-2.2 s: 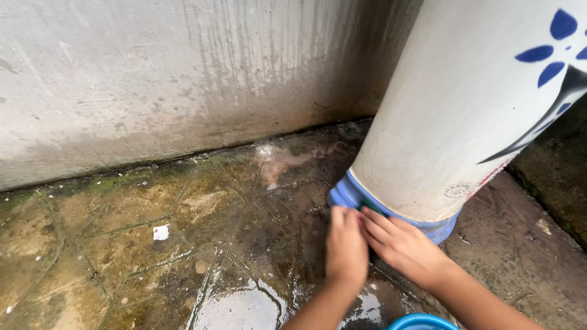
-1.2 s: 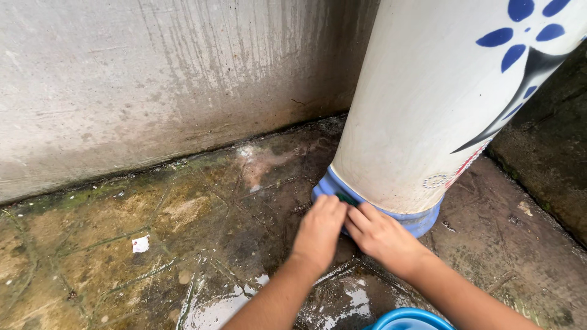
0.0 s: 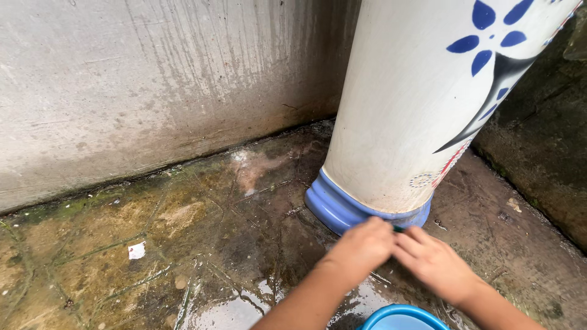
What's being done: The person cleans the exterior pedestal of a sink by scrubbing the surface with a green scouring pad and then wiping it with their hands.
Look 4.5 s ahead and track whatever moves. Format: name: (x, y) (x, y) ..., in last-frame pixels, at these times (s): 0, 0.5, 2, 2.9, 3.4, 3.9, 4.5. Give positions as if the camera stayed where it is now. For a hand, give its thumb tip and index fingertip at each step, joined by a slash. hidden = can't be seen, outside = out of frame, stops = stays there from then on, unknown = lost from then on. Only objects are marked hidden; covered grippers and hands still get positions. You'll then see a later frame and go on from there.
green scouring pad: (396, 228) (375, 222) (405, 224) (414, 225) (424, 212) (340, 195) (398, 210)
left hand: (377, 248)/(385, 243) (357, 245)/(365, 239) (389, 248)/(390, 241) (392, 247)/(397, 240) (406, 237)/(410, 231) (327, 220)/(332, 214) (384, 231)/(380, 231)
right hand: (413, 266)/(394, 245) (385, 261)/(372, 242) (410, 259)/(402, 238) (421, 260)/(411, 239) (432, 249)/(422, 230) (355, 233)/(344, 216) (415, 245)/(406, 226)

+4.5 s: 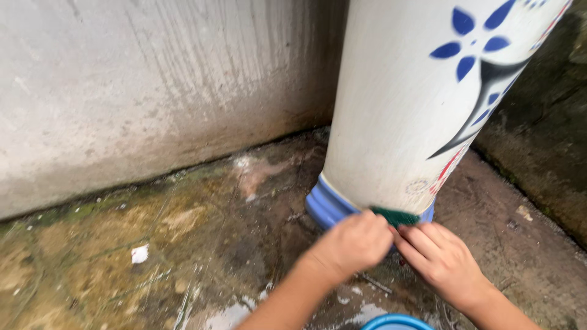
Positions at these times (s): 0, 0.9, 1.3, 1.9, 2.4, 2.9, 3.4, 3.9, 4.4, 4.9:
green scouring pad: (395, 217) (387, 217) (395, 202) (396, 193) (393, 202) (348, 179) (402, 215) (335, 184) (407, 216) (399, 215)
left hand: (380, 239)/(376, 239) (372, 232)/(376, 229) (383, 217)/(377, 218) (375, 216)/(378, 210) (376, 219)/(374, 218) (343, 193)/(341, 193) (387, 231)/(391, 226) (325, 201)/(327, 198) (385, 237)/(394, 230) (384, 232)/(388, 226)
right hand: (413, 254)/(403, 234) (397, 242)/(389, 226) (398, 227)/(394, 216) (399, 223)/(398, 219) (395, 226)/(394, 219) (366, 217)/(354, 192) (407, 248)/(397, 226) (349, 220)/(344, 208) (416, 252)/(406, 232) (405, 249)/(399, 233)

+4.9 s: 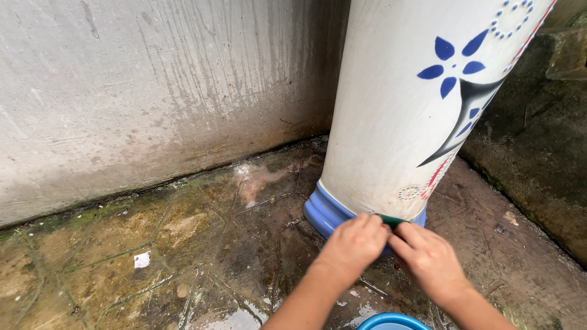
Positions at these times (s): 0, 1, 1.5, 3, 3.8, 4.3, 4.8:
green scouring pad: (392, 222) (406, 225) (328, 191) (390, 225) (384, 222) (372, 185) (376, 168)
left hand: (378, 238)/(381, 232) (385, 245)/(391, 237) (320, 205)/(323, 201) (374, 242)/(379, 235) (364, 239)/(371, 230) (356, 199)/(355, 199) (359, 186)/(355, 185)
right hand: (398, 253)/(392, 239) (414, 256)/(403, 238) (343, 221)/(339, 213) (401, 259)/(390, 236) (393, 254)/(382, 234) (378, 211)/(366, 196) (381, 196)/(371, 174)

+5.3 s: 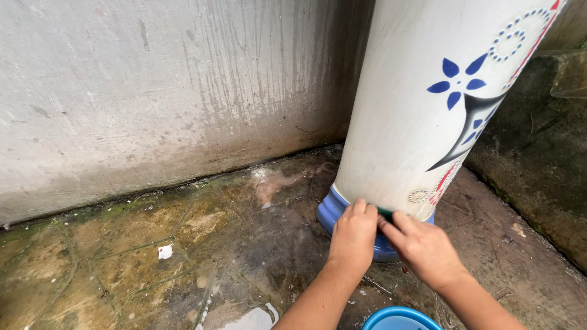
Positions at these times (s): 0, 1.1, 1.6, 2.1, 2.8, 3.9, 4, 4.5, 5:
green scouring pad: (384, 215) (382, 172) (383, 173) (378, 193) (438, 184) hidden hidden hidden (476, 139)
left hand: (371, 218)/(371, 215) (368, 178)/(361, 179) (370, 182)/(365, 179) (369, 199)/(363, 200) (424, 216)/(433, 203) (487, 178)/(482, 175) (496, 163)/(491, 158) (546, 68)/(554, 52) (527, 106)/(548, 74)
right hand: (397, 238)/(379, 217) (378, 194)/(371, 172) (388, 196)/(377, 174) (384, 217)/(371, 195) (423, 217)/(435, 192) (470, 178)/(499, 163) (481, 156)/(481, 152) (560, 63)/(542, 45) (494, 146)/(491, 124)

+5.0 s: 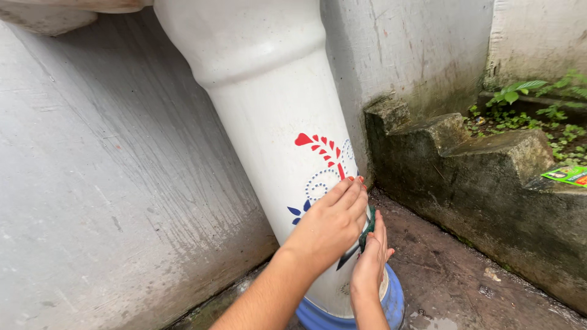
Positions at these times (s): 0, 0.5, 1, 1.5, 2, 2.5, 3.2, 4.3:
green scouring pad: (369, 227) hidden hidden hidden hidden hidden hidden (363, 195)
left hand: (352, 224)/(358, 198) (361, 216)/(361, 204) (352, 224)/(354, 221) (356, 230)/(355, 221) (363, 190)/(355, 173) (365, 180)/(362, 174) (363, 208)/(355, 200) (349, 165)/(348, 153)
right hand: (378, 233)/(379, 209) (350, 210)/(365, 193) (351, 218)/(363, 208) (366, 246)/(371, 226) (345, 207)/(349, 193) (355, 205)/(351, 193) (345, 222)/(356, 208) (368, 196)/(367, 183)

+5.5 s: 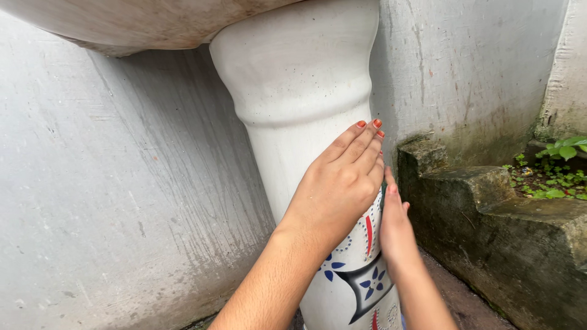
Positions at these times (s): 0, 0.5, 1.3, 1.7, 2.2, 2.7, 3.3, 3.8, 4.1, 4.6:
green scouring pad: hidden (381, 166) (378, 192) (376, 207) (378, 183) (380, 174) (381, 164) (385, 170) hidden hidden
left hand: (365, 174)/(371, 153) (377, 210)/(394, 184) (367, 231)/(380, 191) (345, 262)/(368, 222) (350, 234)/(370, 199) (364, 239)/(373, 212) (389, 217)/(398, 185) (395, 231)/(390, 221) (399, 203)/(399, 193) (404, 216)/(406, 184)
right hand: (392, 188)/(387, 170) (392, 209)/(382, 186) (376, 213)/(382, 184) (339, 242)/(374, 206) (346, 219)/(380, 185) (342, 223)/(372, 200) (385, 195)/(390, 177) (382, 205)/(386, 188) (395, 190)/(382, 187) (397, 188)/(392, 179)

